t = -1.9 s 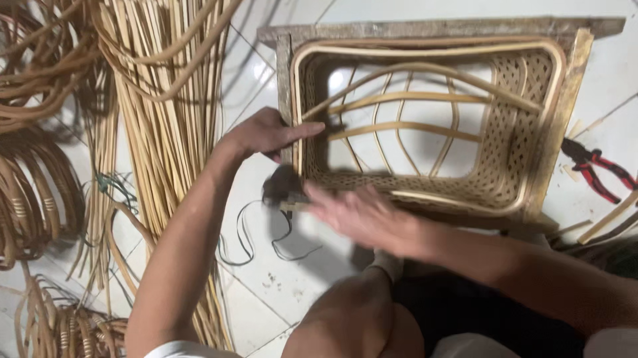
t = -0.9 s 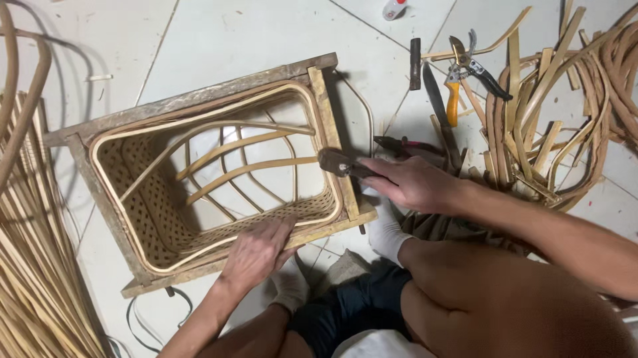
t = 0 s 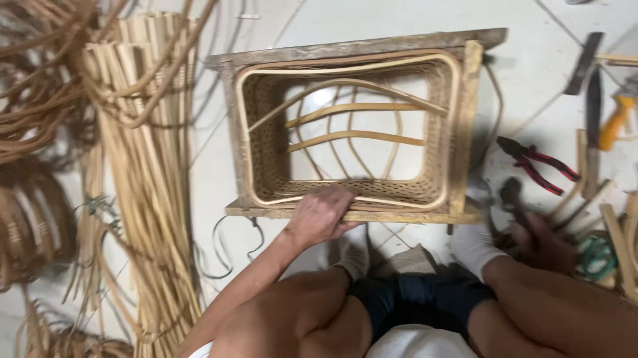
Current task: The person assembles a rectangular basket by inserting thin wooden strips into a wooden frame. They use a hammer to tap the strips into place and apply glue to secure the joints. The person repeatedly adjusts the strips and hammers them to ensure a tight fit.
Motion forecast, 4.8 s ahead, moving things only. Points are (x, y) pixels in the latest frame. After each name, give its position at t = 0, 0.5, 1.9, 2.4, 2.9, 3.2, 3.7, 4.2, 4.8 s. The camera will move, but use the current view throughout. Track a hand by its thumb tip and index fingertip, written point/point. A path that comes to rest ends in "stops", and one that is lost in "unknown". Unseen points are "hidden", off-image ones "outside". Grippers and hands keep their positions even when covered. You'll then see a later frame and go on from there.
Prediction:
woven basket in wooden frame: (349, 131) (355, 126) (356, 123) (345, 112) (339, 100) (341, 100) (342, 100) (341, 105) (320, 102)
dark ball-peen hammer: (518, 211) (528, 221) (511, 206) stops
red and black pliers: (533, 163) (533, 163) (568, 149) (300, 161) (273, 160) (274, 161) (274, 165) (275, 168) (321, 144)
left hand: (360, 224)/(353, 189) (334, 217)/(323, 186) (262, 191)/(235, 194) (256, 183)/(218, 187) (255, 172)/(239, 171) (256, 173)/(243, 168) (257, 172)/(245, 167) (269, 180)/(242, 178) (246, 175)/(201, 173)
right hand: (544, 174)/(544, 166) (560, 190)/(564, 187) (571, 176)/(578, 168) (330, 172)/(297, 158) (288, 172)/(291, 163) (288, 172)/(283, 155) (292, 171)/(295, 163) (291, 173)/(289, 159) (325, 170)/(326, 160)

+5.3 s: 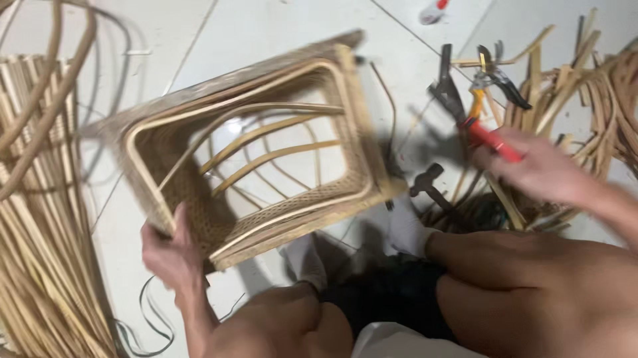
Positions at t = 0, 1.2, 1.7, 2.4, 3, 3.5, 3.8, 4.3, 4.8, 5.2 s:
woven basket in wooden frame: (249, 159) (228, 148) (238, 141) (209, 153) (235, 160) (239, 163) (244, 155) (250, 150) (222, 172) (236, 148)
red and black pliers: (474, 127) (428, 118) stops
long thin rattan strip: hidden hidden (554, 57) (123, 159) (147, 161) (173, 161) (186, 153) (200, 151) (234, 112) (234, 112)
left hand: (184, 208)/(166, 217) (265, 235)/(256, 202) (288, 231)/(262, 185) (290, 152)/(299, 150) (166, 219)/(134, 220) (166, 225)/(136, 224) (168, 230)/(129, 226) (172, 231)/(154, 214) (179, 226)/(163, 236) (207, 234)/(185, 235)
right hand: (480, 161)/(475, 149) (467, 115)/(471, 120) (528, 119)/(531, 118) (189, 185)/(137, 166) (109, 200)/(77, 198) (135, 206)/(122, 211) (155, 213)/(157, 213) (167, 213)/(165, 215) (363, 135)/(360, 116) (490, 127)/(486, 134)

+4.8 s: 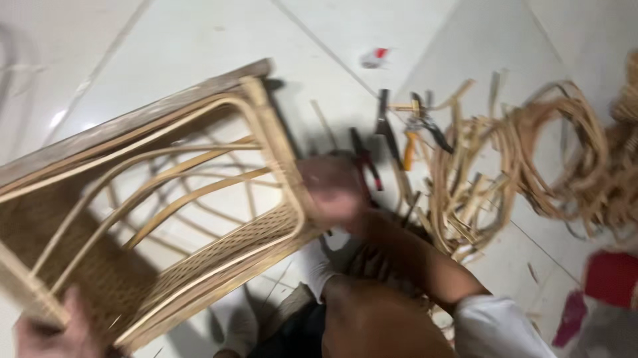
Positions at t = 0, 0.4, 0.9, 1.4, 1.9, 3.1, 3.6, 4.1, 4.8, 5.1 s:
woven basket in wooden frame: (155, 214) (172, 185) (164, 176) (175, 181) (178, 179) (202, 172) (205, 188) (214, 166) (163, 216) (155, 212)
orange and black pruning shears: (419, 124) (419, 124) (432, 129) (417, 114) (411, 88) stops
long thin rattan strip: hidden hidden hidden hidden hidden hidden (482, 207) (562, 207) (8, 309) (86, 253)
left hand: (95, 283)/(73, 296) (133, 287)/(104, 290) (173, 293)/(143, 268) (223, 278)/(208, 243) (222, 275)/(209, 245) (227, 279)/(216, 248) (211, 264)/(197, 229) (240, 245)/(211, 216) (80, 314)/(30, 316) (62, 312)/(14, 314)
right hand: (310, 189)/(306, 172) (423, 173)/(420, 179) (440, 158)/(445, 149) (418, 138)/(420, 133) (435, 149)/(437, 150) (420, 196)/(417, 195) (453, 231)/(456, 228) (524, 231)/(537, 219) outside (27, 301)/outside

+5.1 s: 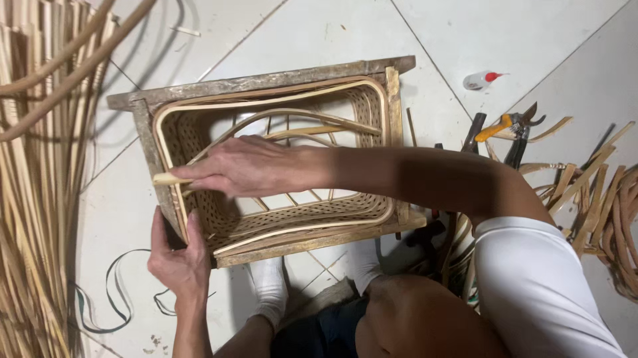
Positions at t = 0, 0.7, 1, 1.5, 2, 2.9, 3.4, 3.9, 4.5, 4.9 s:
woven basket in wooden frame: (274, 164) (286, 154) (289, 150) (284, 157) (274, 129) (273, 118) (259, 124) (257, 137) (271, 148) (269, 150)
long thin rattan strip: (254, 169) (247, 162) (255, 168) (275, 172) (287, 138) stops
left hand: (193, 217)/(161, 206) (179, 212)/(132, 201) (178, 210)/(166, 191) (194, 211)/(141, 194) (200, 188)/(174, 190) (172, 195)/(152, 180) (280, 61)/(238, 0) (277, 69)/(243, 47) (249, 84)/(216, 59) (249, 82)/(220, 57)
right hand: (195, 193)/(166, 180) (196, 191)/(177, 180) (198, 201)/(184, 193) (280, 180)/(269, 160) (406, 184)/(408, 152) (415, 148)/(417, 111) (412, 186)/(405, 147) (414, 200)/(409, 164) (308, 88)/(303, 31) (289, 67)/(281, 26)

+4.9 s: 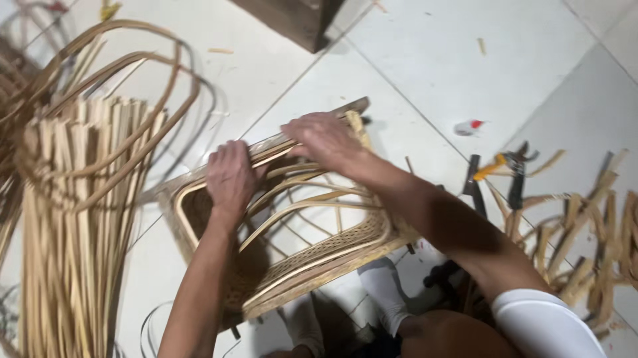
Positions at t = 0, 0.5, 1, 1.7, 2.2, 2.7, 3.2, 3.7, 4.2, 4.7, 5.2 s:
woven basket in wooden frame: (284, 214) (284, 202) (309, 161) (292, 199) (295, 189) (294, 188) (239, 163) (253, 181) stops
short flat rattan strip: hidden hidden hidden hidden hidden hidden hidden (486, 266) (459, 285) (449, 279) (449, 279)
left hand: (265, 167)/(242, 155) (270, 156)/(236, 145) (243, 263)/(192, 251) (218, 295)/(172, 287) (308, 136)/(268, 101) (311, 135)/(275, 126) (243, 147)/(223, 150) (298, 261)/(286, 222) (298, 260)/(284, 232) (297, 256)/(283, 231) (291, 257)/(276, 231)
right hand: (289, 152)/(280, 128) (449, 231)/(461, 210) (456, 251)/(464, 223) (423, 237)/(418, 208) (420, 237)/(417, 203) (417, 246)/(424, 211) (449, 285)/(453, 270) (488, 253)/(497, 256) (484, 264)/(483, 254) (453, 315)/(462, 324) (464, 311)/(466, 308)

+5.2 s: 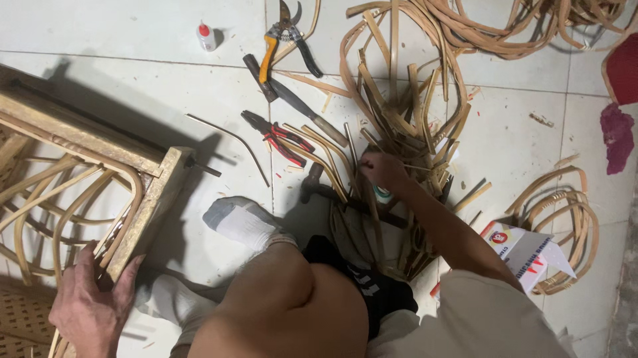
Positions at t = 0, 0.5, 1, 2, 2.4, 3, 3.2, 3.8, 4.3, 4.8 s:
woven basket in wooden frame: (50, 219) (47, 225) (43, 223) (18, 234) (24, 236) (22, 231) (24, 228) outside (26, 227) (63, 207)
short flat rattan strip: (334, 154) (327, 145) (335, 143) (182, 122) (95, 144) (114, 138) (110, 139) (140, 152) (137, 144) (93, 167)
left hand: (137, 262)/(91, 256) (143, 256)/(101, 245) (143, 259)/(100, 248) (157, 248)/(132, 235) (164, 265)/(125, 240) (162, 259)/(141, 245) (162, 260)/(143, 246) outside outside outside
right hand: (362, 168)/(364, 163) (316, 147)/(316, 139) (334, 138)/(342, 133) (108, 122)/(81, 82) outside outside outside outside outside (211, 145)/(208, 131)

